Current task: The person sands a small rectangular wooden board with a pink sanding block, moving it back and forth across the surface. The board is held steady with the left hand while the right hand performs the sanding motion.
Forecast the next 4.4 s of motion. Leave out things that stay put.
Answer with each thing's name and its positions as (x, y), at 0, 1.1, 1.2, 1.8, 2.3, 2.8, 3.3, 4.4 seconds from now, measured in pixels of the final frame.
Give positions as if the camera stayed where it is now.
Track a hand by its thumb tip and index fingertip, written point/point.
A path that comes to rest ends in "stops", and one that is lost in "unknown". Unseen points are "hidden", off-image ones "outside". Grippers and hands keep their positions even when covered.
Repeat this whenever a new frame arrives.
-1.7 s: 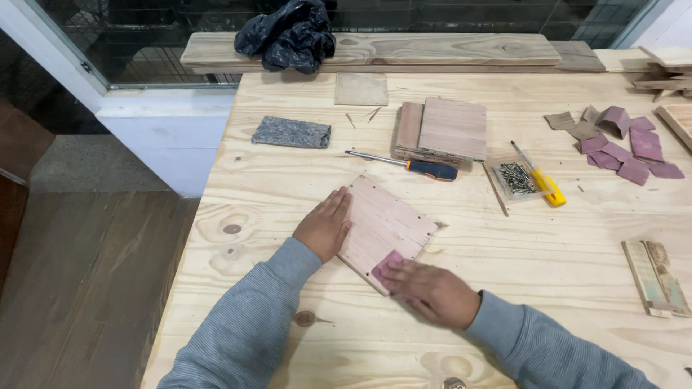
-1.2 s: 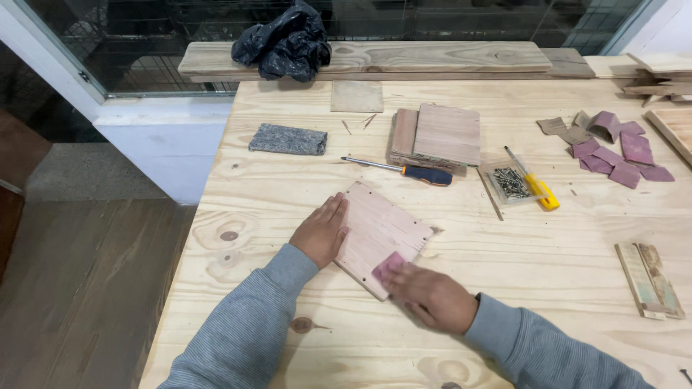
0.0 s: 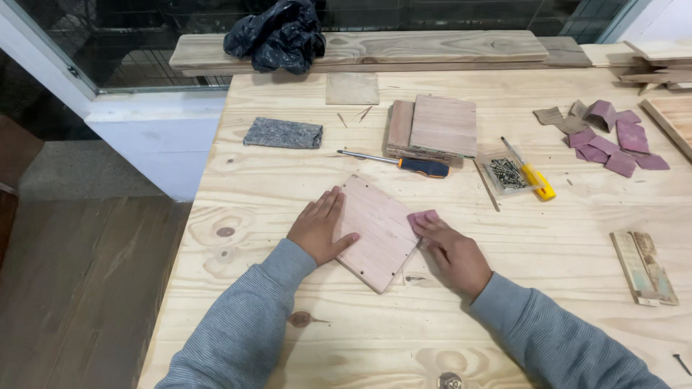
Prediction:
pink sandpaper piece: (425, 225) (362, 239) (387, 204) (374, 192) (390, 197) (382, 193) (361, 186) (360, 184)
left hand: (358, 233)/(341, 197) (335, 211)/(342, 193) (331, 212)/(340, 194) (319, 219)/(331, 186) (323, 219)/(340, 196) (331, 216)/(341, 196) (366, 246)/(329, 182) (366, 245)/(330, 183)
right hand: (421, 242)/(409, 228) (361, 259)/(347, 247) (379, 218)/(371, 206) (369, 213)/(358, 199) (386, 216)/(377, 192) (380, 211)/(372, 187) (358, 203)/(350, 178) (358, 197)/(346, 180)

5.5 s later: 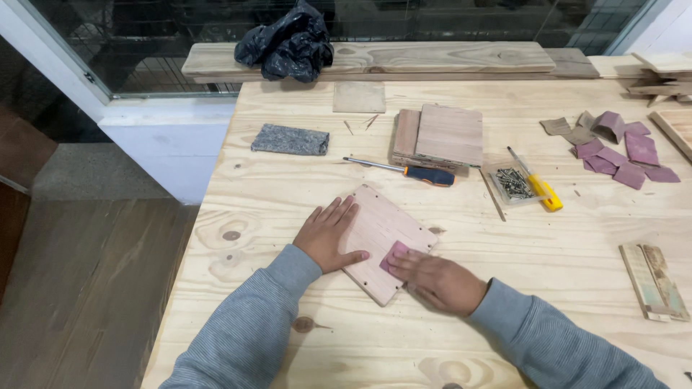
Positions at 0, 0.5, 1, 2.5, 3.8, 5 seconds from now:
small wooden board with drilled holes: (379, 243) (379, 242) (381, 242) (382, 241) (379, 258) (383, 249)
pink sandpaper piece: (398, 259) (403, 262) (418, 251) (406, 253) (412, 242) (428, 241)
left hand: (370, 254)/(357, 207) (369, 254)/(358, 204) (370, 255)/(357, 204) (371, 254)/(357, 204) (366, 265)/(359, 231) (363, 244)/(346, 223)
right hand: (408, 283)/(386, 270) (413, 287)/(390, 268) (428, 277)/(403, 255) (413, 283)/(393, 258) (413, 266)/(397, 247) (424, 264)/(414, 245)

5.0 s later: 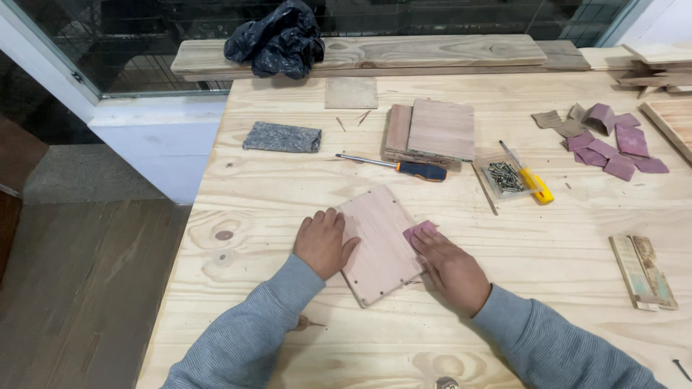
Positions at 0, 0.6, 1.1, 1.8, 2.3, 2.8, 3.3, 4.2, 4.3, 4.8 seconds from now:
pink sandpaper piece: (422, 236) (427, 231) (424, 233) (396, 276) (394, 276) (407, 256) (429, 226) (405, 222) (373, 256) (404, 217)
left hand: (358, 239)/(340, 219) (362, 238)/(356, 212) (361, 239)/(356, 209) (361, 238)/(357, 207) (362, 236)/(358, 206) (361, 240)/(357, 209) (363, 236)/(352, 208) (360, 235)/(344, 205) stops
right hand: (417, 258)/(408, 239) (423, 252)/(415, 236) (424, 257)/(410, 234) (404, 303)/(384, 289) (404, 308)/(389, 291) (411, 277)/(399, 253) (427, 245)/(417, 226) (399, 245)/(390, 229) (383, 283)/(362, 266) (402, 235)/(393, 220)

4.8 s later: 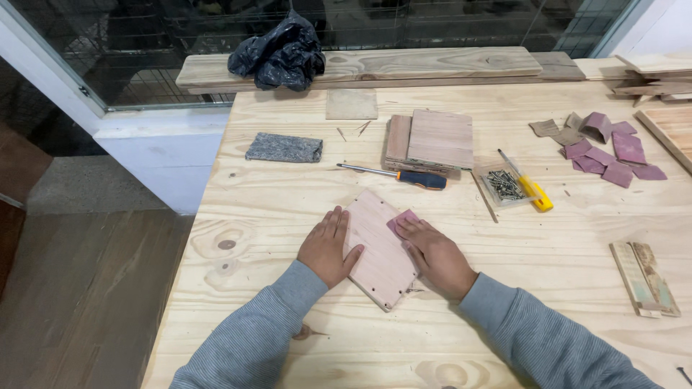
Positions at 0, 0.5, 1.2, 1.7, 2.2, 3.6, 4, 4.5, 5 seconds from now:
pink sandpaper piece: (404, 225) (379, 251) (396, 222) (376, 205) (372, 199) (361, 208) (370, 203) (365, 218) (373, 225)
left hand: (362, 244)/(346, 214) (363, 245)/(346, 215) (355, 239)/(346, 214) (374, 258)/(345, 213) stops
right hand: (403, 243)/(394, 228) (383, 274)/(368, 259) (391, 244)/(382, 222) (371, 225)/(360, 201) (370, 217)/(356, 194) (366, 226)/(345, 211) (375, 221)/(354, 203) (370, 237)/(351, 225) (379, 245)/(359, 231)

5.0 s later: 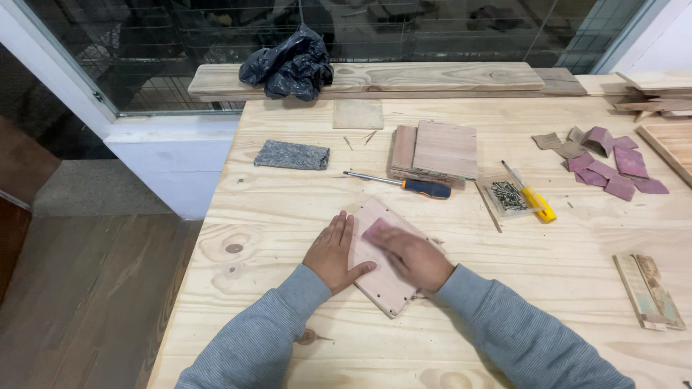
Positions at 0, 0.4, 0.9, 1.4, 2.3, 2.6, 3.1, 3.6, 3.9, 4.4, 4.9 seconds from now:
pink sandpaper piece: (378, 233) (396, 260) (405, 277) (407, 281) (429, 254) (406, 275) (402, 279) (399, 282) (406, 277) (406, 274) (416, 264)
right hand: (384, 253)/(365, 238) (411, 286)/(389, 267) (414, 305)/(395, 283) (419, 310)/(397, 288) (430, 280)/(416, 254) (413, 305)/(393, 281) (410, 307)/(391, 285) (409, 312)/(388, 290) (413, 303)/(392, 283) (413, 302)/(392, 278) (420, 291)/(404, 268)

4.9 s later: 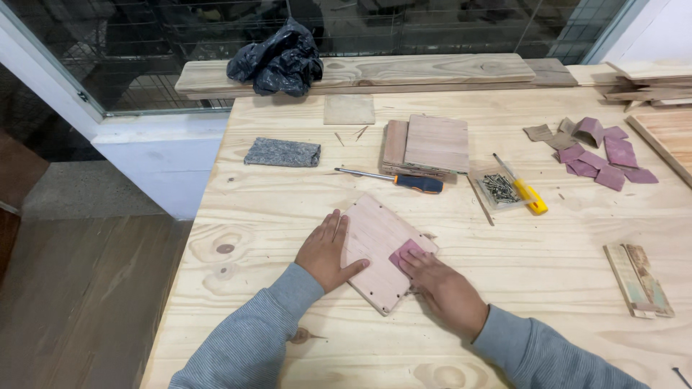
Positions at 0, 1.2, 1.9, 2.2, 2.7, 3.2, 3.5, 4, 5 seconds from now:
pink sandpaper piece: (409, 257) (409, 256) (387, 293) (409, 262) (419, 247) (428, 245) (423, 254) (408, 264) (397, 234)
right hand: (413, 284)/(397, 262) (416, 283)/(396, 262) (399, 321)/(376, 306) (412, 278)/(391, 264) (425, 271)/(405, 248) (430, 269)/(418, 246) (425, 276)/(408, 255) (411, 292)/(395, 267) (401, 257)/(384, 241)

